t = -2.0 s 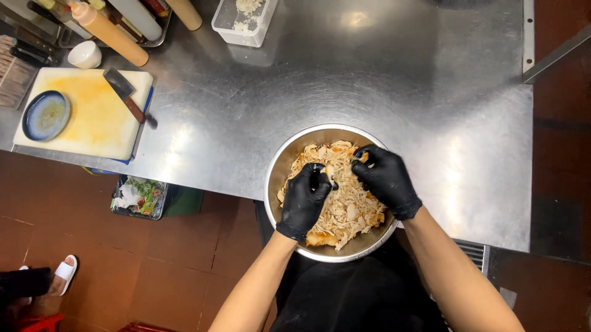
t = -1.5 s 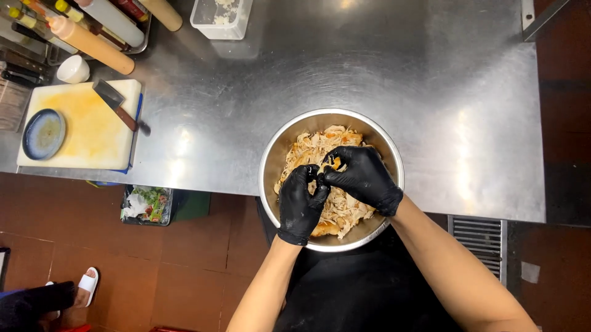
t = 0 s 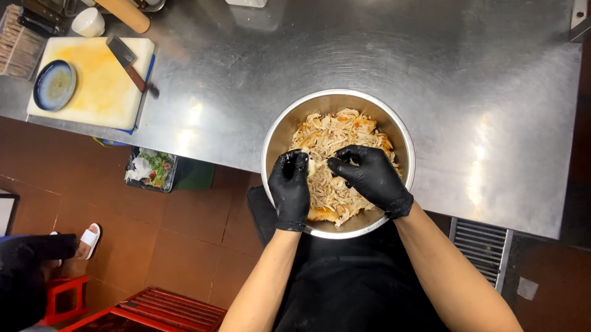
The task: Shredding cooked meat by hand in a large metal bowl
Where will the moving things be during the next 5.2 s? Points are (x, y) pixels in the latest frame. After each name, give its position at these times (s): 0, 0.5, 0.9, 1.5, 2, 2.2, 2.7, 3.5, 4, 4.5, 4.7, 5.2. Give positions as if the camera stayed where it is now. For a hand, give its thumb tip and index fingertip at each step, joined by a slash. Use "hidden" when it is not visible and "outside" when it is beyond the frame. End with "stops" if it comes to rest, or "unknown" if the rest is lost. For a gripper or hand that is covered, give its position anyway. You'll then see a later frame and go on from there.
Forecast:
piece of cooked chicken: (309, 165) (326, 159) (322, 163) (323, 155) (333, 161) (330, 159) (310, 159) (326, 153) (330, 158) (332, 160) (335, 158) (345, 151)
left hand: (307, 152)/(303, 152) (327, 165)/(320, 162) (321, 156)/(314, 151) (325, 159)/(315, 144) (335, 162)/(330, 153) (325, 160)/(325, 154) (315, 174)/(313, 139) (328, 156)/(323, 146) (331, 160)/(328, 156) (334, 166)/(330, 159) (333, 162)/(328, 156) (341, 155)/(333, 147)
right hand: (324, 163)/(334, 165) (326, 161)/(330, 159) (322, 168)/(324, 154) (338, 155)/(333, 147) (332, 157)/(334, 150) (333, 158)/(329, 150) (338, 161)/(332, 142) (332, 157)/(337, 148) (326, 158)/(333, 153) (329, 161)/(335, 155) (341, 145)/(344, 146) (338, 153)/(341, 157)

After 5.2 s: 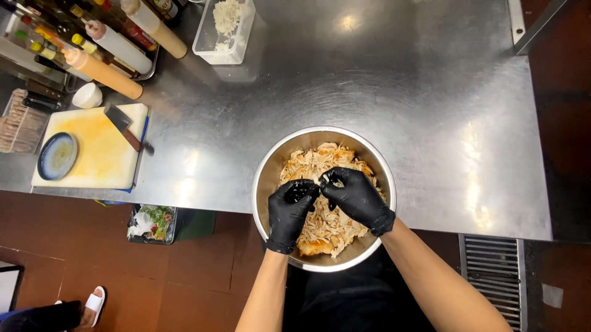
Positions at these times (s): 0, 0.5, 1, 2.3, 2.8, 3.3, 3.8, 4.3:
piece of cooked chicken: (321, 181) (325, 178) (325, 194) (315, 181) (309, 179) (310, 184) (297, 198) (311, 199)
left hand: (318, 185)/(310, 178) (318, 181)/(313, 175) (323, 195)/(319, 193) (317, 185)/(310, 179) (318, 181)/(307, 176) (313, 189)/(306, 187) (303, 201)/(298, 200) (310, 204)/(307, 202)
right hand: (314, 184)/(318, 187) (335, 180)/(334, 175) (323, 199)/(327, 190) (319, 185)/(318, 161) (317, 192)/(321, 185) (313, 190)/(317, 184) (326, 188)/(330, 183) (313, 201)/(317, 195)

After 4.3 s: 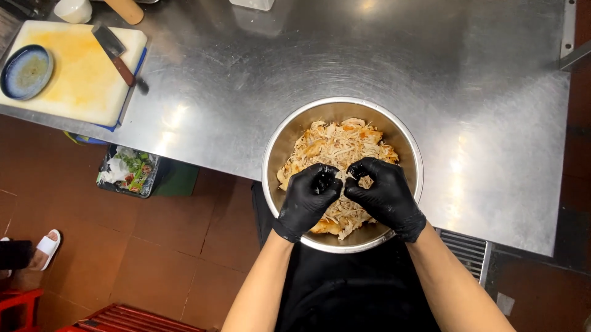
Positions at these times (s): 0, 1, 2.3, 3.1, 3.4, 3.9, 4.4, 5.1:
piece of cooked chicken: (343, 176) (331, 167) hidden hidden hidden hidden hidden hidden
piece of cooked chicken: hidden hidden (358, 193) (351, 170) (345, 165) (349, 165) (339, 167) (345, 162)
left hand: (341, 180)/(338, 178) (316, 156)/(324, 147) (321, 177)/(325, 156) (350, 172)/(343, 163) (344, 169)/(340, 162) (348, 169)/(342, 162) (332, 159)/(329, 153) (338, 162)/(333, 155)
right hand: (343, 178)/(349, 172) (334, 183)/(335, 173) (359, 192)/(363, 183) (355, 167)/(357, 163) (342, 172)/(349, 165) (354, 167)/(358, 161) (352, 176)/(353, 168) (355, 162)/(355, 160)

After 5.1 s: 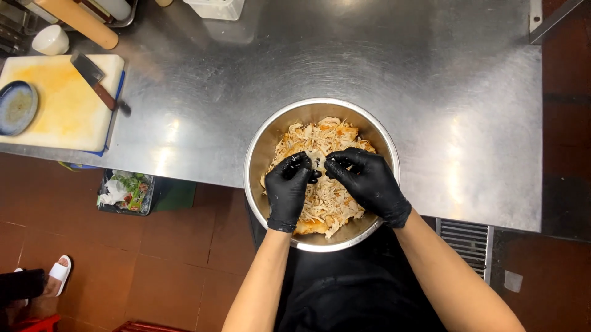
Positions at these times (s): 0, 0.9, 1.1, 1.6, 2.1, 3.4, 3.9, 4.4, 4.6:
left hand: (312, 163)/(308, 157) (320, 168)/(314, 159) (318, 164)/(313, 157) (316, 163)/(315, 158) (327, 164)/(323, 160) (319, 161)/(318, 161) (316, 160)/(315, 162) (313, 165)/(304, 155) (309, 169)/(303, 167)
right hand: (325, 163)/(325, 161) (322, 169)/(323, 170) (327, 169)/(328, 167) (326, 173)/(327, 164) (326, 168)/(331, 162) (324, 162)/(330, 149) (320, 161)/(322, 155) (313, 167)/(316, 157) (316, 171)/(319, 161)

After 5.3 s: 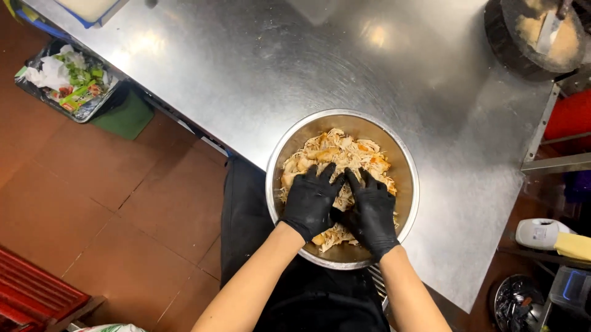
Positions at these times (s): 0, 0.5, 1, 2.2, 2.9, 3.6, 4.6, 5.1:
piece of cooked chicken: hidden hidden hidden (370, 175) (363, 180) (362, 186) (360, 186) hidden
left hand: (333, 218)/(345, 175) (322, 191)/(329, 171) (349, 158)/(350, 163) (364, 175)/(360, 171) (357, 175)/(354, 174) (361, 178)/(356, 171) (361, 194)/(365, 178) (368, 170)/(368, 160)
right hand: (343, 209)/(351, 165) (388, 191)/(389, 177) (367, 189)/(375, 178) (365, 179)/(370, 171) (371, 184)/(373, 172) (373, 181)/(378, 173) (380, 187)/(379, 182) (401, 196)/(391, 183)

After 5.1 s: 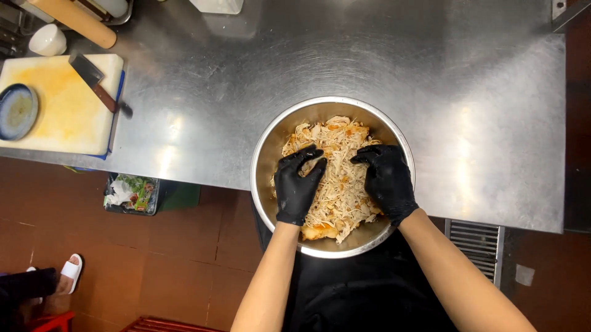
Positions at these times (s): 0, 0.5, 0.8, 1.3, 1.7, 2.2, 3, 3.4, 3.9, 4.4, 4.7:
piece of browned cooked chicken: hidden hidden (321, 143) (331, 154) (332, 159) (334, 164) (336, 162) (338, 163) (338, 166) stops
left hand: (321, 156)/(318, 147) (319, 135)/(309, 131) (322, 142)/(318, 140) (333, 160)/(325, 157) (326, 161)/(326, 159) (335, 169)/(328, 166) (334, 166)/(329, 159) (336, 166)/(333, 162) (331, 162)/(325, 158) (323, 161)/(319, 159) (332, 168)/(331, 166)
right hand: (370, 160)/(354, 154) (367, 156)/(356, 157) (349, 151)/(346, 146) (334, 162)/(340, 147) (348, 158)/(351, 141) (333, 172)/(338, 159) (340, 174)/(342, 159) (340, 166)/(345, 156) (342, 168)/(346, 157) (337, 173)/(342, 161) (338, 166)/(343, 161)

